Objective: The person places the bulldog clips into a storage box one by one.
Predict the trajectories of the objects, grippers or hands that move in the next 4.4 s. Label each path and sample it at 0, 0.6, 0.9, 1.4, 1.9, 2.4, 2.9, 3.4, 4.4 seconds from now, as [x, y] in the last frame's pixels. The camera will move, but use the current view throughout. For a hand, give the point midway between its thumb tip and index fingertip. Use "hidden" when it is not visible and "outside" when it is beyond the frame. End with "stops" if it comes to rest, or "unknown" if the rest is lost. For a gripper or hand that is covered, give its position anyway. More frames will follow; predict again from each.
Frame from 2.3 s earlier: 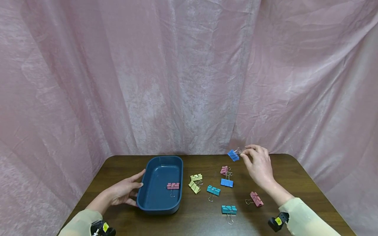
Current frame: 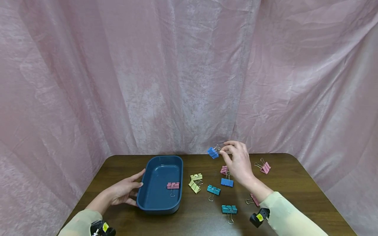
blue bulldog clip: [213, 153] [207, 154] [204, 154] [199, 156] [195, 157] [189, 158] [183, 160] [177, 163] [171, 166]
right hand: [218, 153] [212, 153] [209, 154] [205, 155] [200, 156] [194, 156] [187, 158] [180, 160] [175, 162]

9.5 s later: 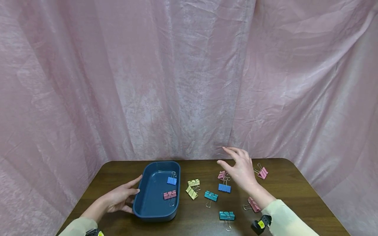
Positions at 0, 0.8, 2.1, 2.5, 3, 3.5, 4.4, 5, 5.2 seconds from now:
right hand: [218, 155] [232, 155] [257, 152] [260, 152] [260, 157] [260, 160] [261, 165] [259, 166] [259, 167]

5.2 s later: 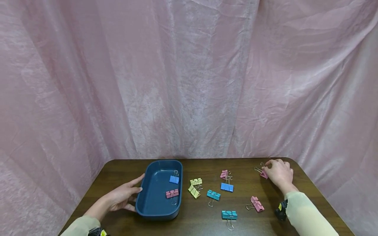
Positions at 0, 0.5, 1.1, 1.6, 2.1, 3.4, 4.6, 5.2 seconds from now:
pink bulldog clip: [265, 174] [264, 174] [264, 174] [264, 173] [264, 173] [261, 171] [243, 164] [236, 164]
right hand: [262, 167] [261, 166] [261, 167] [261, 167] [261, 168] [259, 163] [241, 158] [235, 158]

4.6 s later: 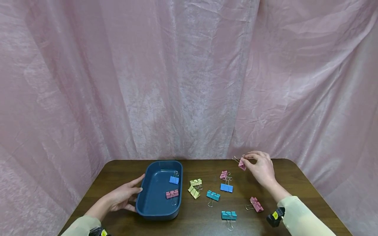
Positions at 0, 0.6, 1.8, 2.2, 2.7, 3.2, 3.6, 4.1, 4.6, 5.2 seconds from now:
pink bulldog clip: [242, 165] [236, 164] [220, 163] [214, 163] [205, 164] [196, 167] [189, 172] [179, 180] [171, 189] [167, 196]
right hand: [241, 158] [235, 159] [219, 159] [213, 159] [203, 160] [193, 163] [186, 168] [176, 176] [168, 183] [163, 189]

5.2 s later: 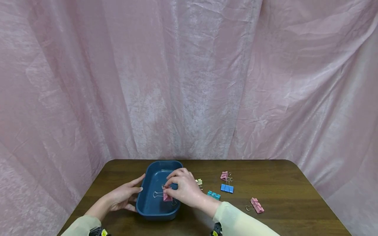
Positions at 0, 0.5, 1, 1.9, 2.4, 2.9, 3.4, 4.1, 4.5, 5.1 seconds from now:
pink bulldog clip: [167, 195] [165, 206] stops
right hand: [163, 189] [160, 189] [162, 186] [169, 178] [179, 170] [194, 169] [207, 167] [220, 165] [225, 166] [235, 168]

